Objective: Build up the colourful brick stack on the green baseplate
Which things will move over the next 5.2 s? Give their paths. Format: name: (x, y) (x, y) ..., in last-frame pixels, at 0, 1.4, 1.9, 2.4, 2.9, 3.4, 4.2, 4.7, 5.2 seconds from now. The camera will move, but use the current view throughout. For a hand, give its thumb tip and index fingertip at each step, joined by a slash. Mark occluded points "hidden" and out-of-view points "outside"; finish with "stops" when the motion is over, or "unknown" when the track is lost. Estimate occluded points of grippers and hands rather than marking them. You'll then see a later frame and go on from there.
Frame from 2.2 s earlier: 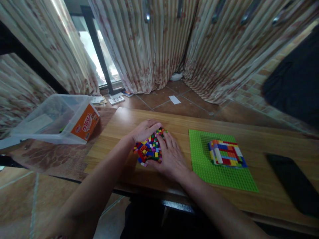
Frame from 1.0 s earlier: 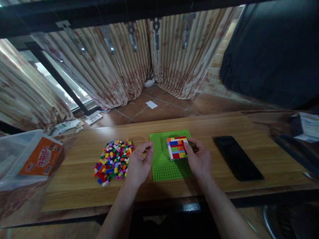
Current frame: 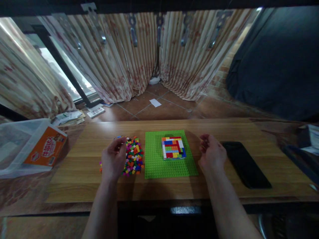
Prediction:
left hand: (125, 144)/(127, 140) (133, 151)/(136, 152) (119, 144)/(122, 141) (88, 149)/(85, 147) (80, 154)/(76, 152) (100, 160)/(105, 157) (104, 173)/(106, 175) (107, 169)/(107, 174) (105, 160)/(105, 166)
right hand: (208, 135)/(205, 136) (195, 133)/(192, 136) (150, 155)/(146, 155) (128, 170)/(124, 166) (122, 170)/(124, 162) (125, 164)/(126, 160) (115, 177)/(112, 173) (113, 175)/(112, 175) (114, 166)/(113, 166)

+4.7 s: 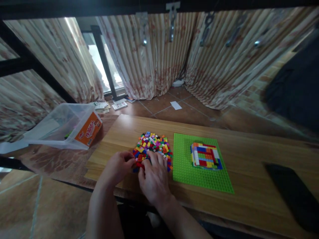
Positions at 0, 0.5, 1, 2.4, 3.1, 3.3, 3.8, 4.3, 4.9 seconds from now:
long red brick: hidden (151, 158) (163, 154) (191, 150) (206, 148) (204, 146) (203, 142) stops
left hand: (138, 160)/(137, 164) (139, 151)/(137, 157) (164, 149)/(160, 150) (186, 151)/(188, 149) (200, 147)/(204, 147) (196, 146)/(200, 145) (192, 145)/(197, 141) (193, 145)/(196, 142) (195, 141)/(197, 145)
right hand: (142, 167)/(141, 167) (148, 159)/(146, 158) (158, 157)/(155, 155) (217, 142)/(211, 140) (204, 148)/(200, 148) (205, 146)/(200, 146) (207, 143)/(201, 142) stops

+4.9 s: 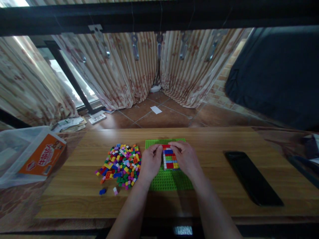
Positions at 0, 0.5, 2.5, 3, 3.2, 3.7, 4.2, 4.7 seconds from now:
small pink brick: hidden hidden hidden (130, 160) (138, 157) (141, 160) hidden hidden
small light blue brick: hidden hidden hidden (129, 157) (136, 155) (141, 159) (128, 158) (133, 158)
left hand: (162, 146)/(166, 150) (163, 144)/(166, 147) (125, 169)/(132, 162) (132, 161)/(134, 161) (139, 158)/(140, 157) (144, 163)/(146, 160) (129, 159)/(130, 156) (133, 159)/(134, 155)
right hand: (172, 145)/(167, 146) (172, 146)/(166, 147) (184, 142)/(182, 143) (179, 142)/(177, 140) (144, 166)/(142, 158) (143, 160)/(138, 161) (138, 161)/(133, 162) (136, 161)/(133, 153)

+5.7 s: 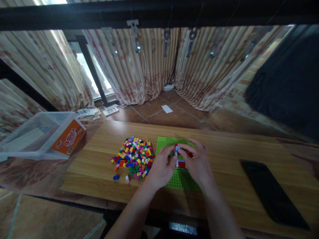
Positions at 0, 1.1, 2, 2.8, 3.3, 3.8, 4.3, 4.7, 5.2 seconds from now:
long white brick: hidden hidden hidden hidden hidden hidden hidden (161, 150) (183, 148)
left hand: (176, 157)/(178, 147) (177, 157)/(179, 147) (178, 158)/(179, 149) (130, 150)/(134, 148) (139, 148)/(134, 143) (137, 147)/(136, 144) (139, 145)/(138, 146) (161, 147)/(158, 141) (181, 149)/(179, 145)
right hand: (180, 148)/(178, 146) (178, 145)/(178, 144) (177, 146)/(178, 146) (180, 145)/(179, 147) (180, 145)/(180, 147) (180, 146)/(179, 146) (182, 143)/(180, 145) (213, 138)/(206, 141) (188, 150)/(183, 150)

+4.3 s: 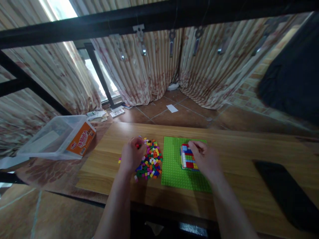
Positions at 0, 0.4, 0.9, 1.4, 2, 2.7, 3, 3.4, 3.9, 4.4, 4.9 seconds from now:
long white brick: hidden (168, 150) (190, 148) (202, 146) (199, 146) (197, 150) stops
left hand: (146, 145)/(146, 146) (168, 147)/(165, 141) (189, 149)/(186, 145) (184, 149)/(181, 143) (187, 152)/(184, 146) (185, 153)/(185, 146) stops
right hand: (190, 143)/(187, 145) (223, 138)/(215, 140) (196, 150)/(191, 149) (206, 148)/(202, 148) (202, 149)/(200, 151) (199, 150)/(196, 150) (201, 147)/(196, 147) (198, 148)/(195, 146) (198, 148)/(194, 146) (201, 146)/(199, 144) (195, 150)/(198, 146)

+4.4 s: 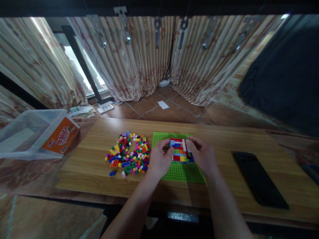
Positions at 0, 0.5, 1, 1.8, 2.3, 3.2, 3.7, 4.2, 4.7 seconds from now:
left hand: (172, 148)/(173, 141) (172, 149)/(173, 141) (172, 148)/(174, 141) (135, 142)/(139, 138) (114, 156)/(114, 151) (119, 152)/(122, 151) (121, 153)/(122, 148) (124, 154)/(121, 151) (124, 152)/(122, 152)
right hand: (187, 141)/(185, 138) (182, 144)/(185, 141) (183, 139)/(184, 141) (189, 140)/(188, 143) stops

